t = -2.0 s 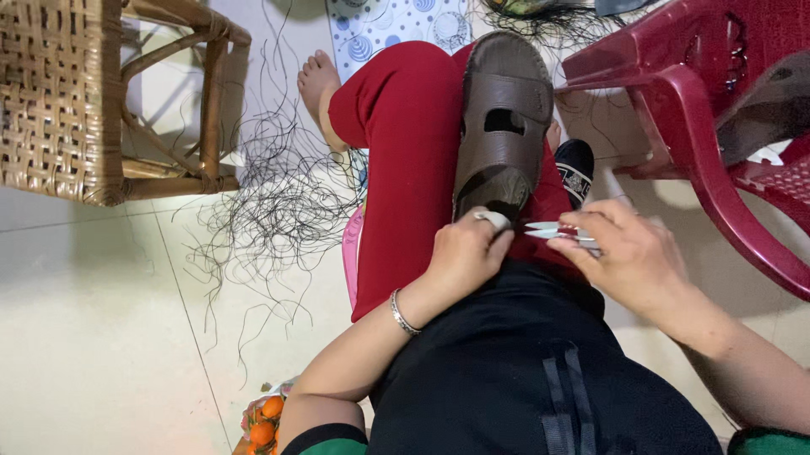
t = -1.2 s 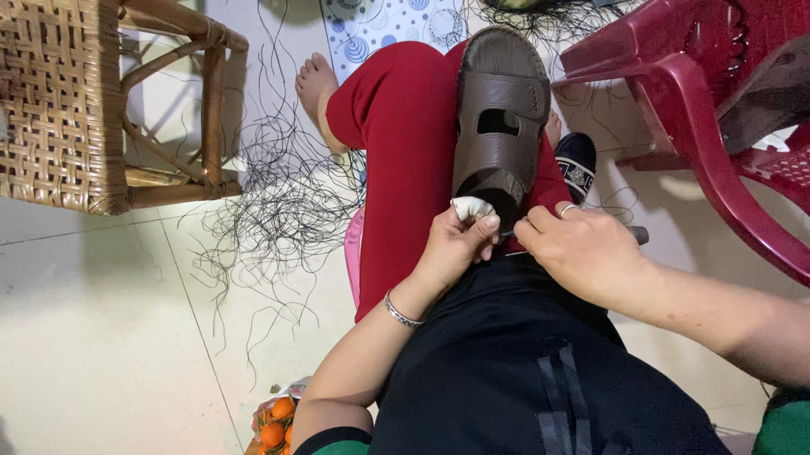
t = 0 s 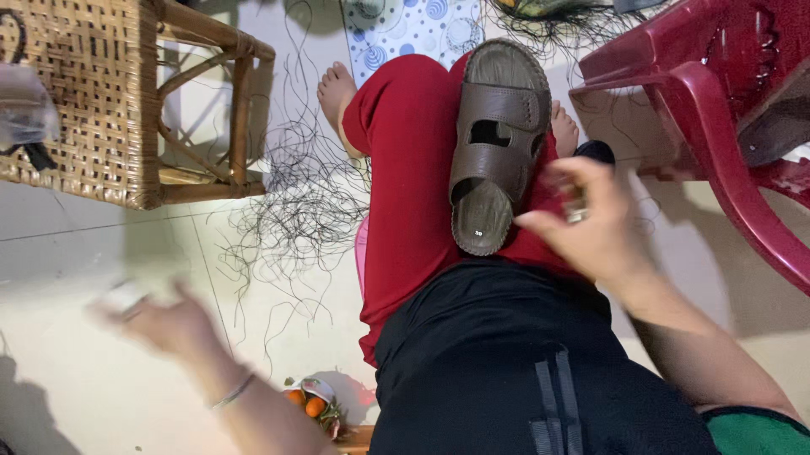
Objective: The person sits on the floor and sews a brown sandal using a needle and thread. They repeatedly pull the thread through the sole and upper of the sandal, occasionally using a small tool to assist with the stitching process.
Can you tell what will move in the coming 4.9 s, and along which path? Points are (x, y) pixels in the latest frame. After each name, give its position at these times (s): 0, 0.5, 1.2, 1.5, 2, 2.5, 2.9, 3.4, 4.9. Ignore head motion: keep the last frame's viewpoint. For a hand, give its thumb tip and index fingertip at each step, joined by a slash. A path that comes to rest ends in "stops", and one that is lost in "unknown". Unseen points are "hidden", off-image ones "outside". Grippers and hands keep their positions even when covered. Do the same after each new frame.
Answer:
brown sandal: (500, 145) (514, 112) (426, 176) (441, 185) (465, 251) (474, 253) (473, 259) (477, 265) (474, 255)
red-handled thread snips: (566, 196) (612, 87) (582, 148) (571, 170) (554, 204) (562, 202) (555, 203) (555, 209) (565, 193)
left hand: (178, 285)/(104, 296) (436, 233)/(392, 167) (446, 216)/(444, 201) (478, 247)/(480, 246) (518, 225)/(513, 185) (515, 191)/(509, 187) (521, 190)/(512, 192) (530, 198)/(514, 201) (521, 191)/(512, 183)
right hand: (525, 220)/(560, 166) (578, 115)/(590, 65) (539, 217)/(534, 180) (532, 198)/(539, 163) (533, 215)/(531, 196) (559, 212)/(557, 186) (556, 208)/(558, 189) (558, 216)/(563, 200) (551, 202)/(543, 176)

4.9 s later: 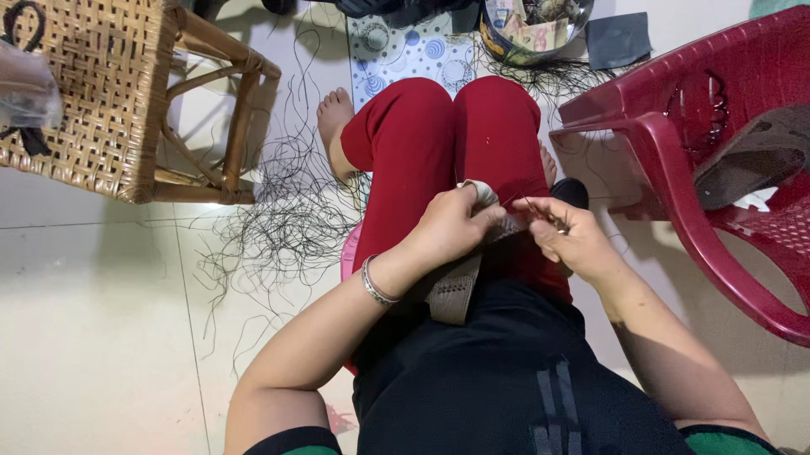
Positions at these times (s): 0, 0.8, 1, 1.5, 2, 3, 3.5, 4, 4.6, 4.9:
brown sandal: (458, 272) (450, 243) (462, 245) (461, 248) (461, 255) (460, 250) (494, 182) (535, 245) (521, 240) (442, 230)
red-handled thread snips: (544, 220) (563, 191) (544, 169) (530, 170) (526, 168) (571, 165) (592, 163) (626, 179) (634, 218) (492, 312)
wooden-handled awl: hidden hidden hidden hidden hidden hidden (585, 227) (618, 258) (635, 285) hidden
left hand: (505, 213)/(497, 207) (483, 177)/(457, 156) (499, 178)/(475, 162) (498, 181)/(474, 163) (504, 181)/(477, 172) (499, 180)/(471, 171) (512, 177)/(476, 164) (415, 179)/(416, 179) (433, 168)/(418, 178) (525, 112)/(497, 133)
right hand: (531, 227)/(525, 204) (548, 200)/(559, 172) (530, 173)/(548, 154) (518, 176)/(531, 162) (516, 178)/(530, 163) (545, 151)/(544, 144) (577, 165)/(566, 164) (623, 183)/(604, 189) (623, 241)/(603, 228) (490, 317)/(476, 293)

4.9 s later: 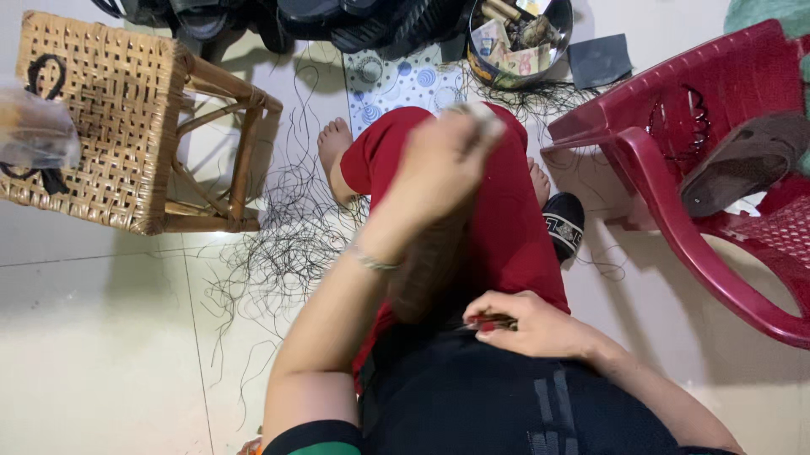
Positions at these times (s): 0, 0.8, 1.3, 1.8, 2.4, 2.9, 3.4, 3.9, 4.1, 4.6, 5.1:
brown sandal: (434, 246) (498, 264) (477, 257) (477, 257) (413, 207) (440, 156) (454, 162) outside stops
red-handled thread snips: (487, 325) (565, 207) (571, 215) (581, 180) (584, 193) (496, 204) (461, 136) outside outside (702, 98) (669, 143)
wooden-handled awl: hidden hidden hidden (587, 243) (580, 258) (512, 269) (487, 206) outside (478, 35) (685, 186) (683, 196)
left hand: (503, 134)/(479, 154) (515, 159)/(524, 180) (391, 118)/(393, 142) (312, 264)/(265, 254) (383, 237)/(382, 198) (416, 184)/(394, 145) (350, 154)/(327, 132) (346, 138)/(337, 129) (359, 138)/(349, 128) (425, 129)/(419, 121) (454, 122)/(449, 114)
right hand: (486, 330)/(471, 306) (563, 224)/(580, 206) (577, 219)/(583, 219) (563, 200)/(561, 180) (570, 205)/(561, 195) (491, 222)/(498, 187) (461, 152)/(466, 150) outside outside (693, 123)/(695, 121) (736, 149)/(732, 157)

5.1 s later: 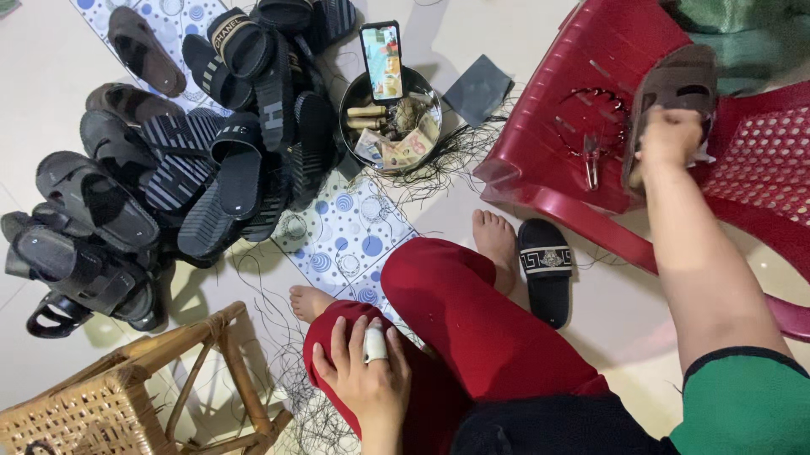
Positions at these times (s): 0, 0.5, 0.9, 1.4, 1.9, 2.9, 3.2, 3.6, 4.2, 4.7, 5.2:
brown sandal: (673, 111) (703, 79) (508, 170) (478, 334) (496, 334) (497, 342) (501, 346) (522, 358) (530, 367) (529, 377) (474, 307)
wooden-handled awl: (637, 174) (703, 135) (613, 368) (610, 397) (576, 368) (571, 357) (586, 365) (607, 346) (620, 336) (626, 349) (578, 382)
left hand: (387, 326)/(377, 321) (402, 333)/(388, 333) (495, 370)/(438, 301) (438, 405)/(435, 371) (452, 416)/(446, 376) (457, 431)/(448, 383) (462, 443)/(450, 387) (477, 433)/(474, 387) (484, 432)/(480, 381) (487, 441)/(483, 389) (440, 377)/(426, 366)
right hand: (652, 110)/(654, 117) (761, 75)/(753, 62) (639, 309)/(620, 265) (567, 346)/(542, 325) (524, 319)/(504, 300) (520, 306)/(502, 289) (536, 312)/(513, 290) (543, 295)/(521, 272) (554, 283)/(528, 277) (557, 303)/(530, 293) (537, 353)/(546, 335)

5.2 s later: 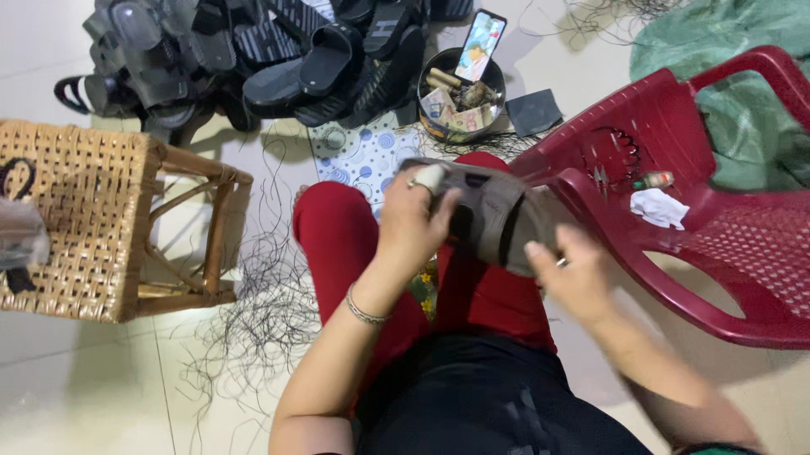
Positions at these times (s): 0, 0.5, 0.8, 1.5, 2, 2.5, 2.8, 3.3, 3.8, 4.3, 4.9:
brown sandal: (487, 215) (426, 235) (423, 235) (425, 239) (425, 230) (425, 232) (429, 235) (425, 238) (425, 238) (425, 238) (429, 232)
wooden-handled awl: (558, 270) (512, 300) (511, 312) (554, 245) (535, 255) (529, 261) (530, 262) (516, 274) (515, 266) (527, 276) (516, 309)
thin brown sewing thread: hidden hidden (487, 285) (489, 262) (480, 253) hidden hidden hidden (377, 303) (429, 279) (490, 283)
left hand: (468, 201)/(459, 191) (464, 273)/(452, 251) (472, 271)/(463, 270) (443, 282)/(438, 280) (477, 278)/(462, 282) (473, 284)/(462, 277) (444, 284)/(443, 287) (444, 333)/(449, 334) (236, 329)/(223, 326) (409, 264)/(401, 271) (487, 320)/(448, 250)
right hand: (529, 253)/(539, 248) (489, 250)/(482, 246) (516, 261)/(500, 275) (540, 249)/(559, 236) (521, 248)/(516, 230) (507, 256)/(499, 243) (508, 258)/(500, 248) (493, 267)/(484, 256) (490, 258)/(481, 249) (505, 269)/(494, 261) (498, 269)/(493, 267)

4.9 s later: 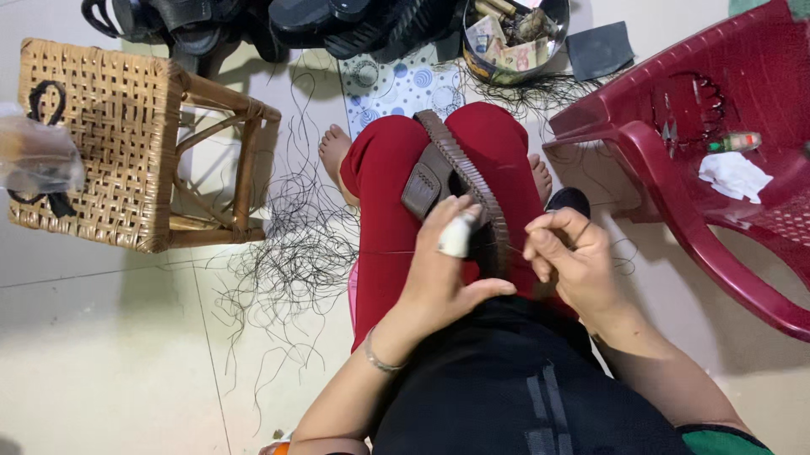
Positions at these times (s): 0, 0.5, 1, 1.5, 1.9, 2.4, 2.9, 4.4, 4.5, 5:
wooden-handled awl: (547, 281) (553, 254) (558, 230) (565, 249) (567, 249) (565, 251) (575, 233) (522, 274) (554, 266) (704, 225)
thin brown sewing thread: (521, 248) (569, 255) (509, 235) (405, 249) (393, 256) (392, 260) (427, 277) hidden hidden hidden
left hand: (513, 290)/(478, 211) (512, 272)/(482, 201) (527, 268)/(495, 195) (519, 261)/(488, 256) (498, 253)/(488, 254) (493, 285)/(487, 284) (327, 277)/(328, 273) (490, 289)/(469, 224) (491, 284)/(471, 219) (479, 263)/(464, 228)
right hand: (532, 235)/(526, 233) (710, 218)/(698, 226) (546, 218)/(560, 198) (539, 241)/(534, 228) (542, 240)/(534, 229) (539, 241)/(532, 231) (550, 224)/(543, 213) (494, 267)/(493, 273) (489, 282)/(491, 288) (731, 161)/(745, 146)

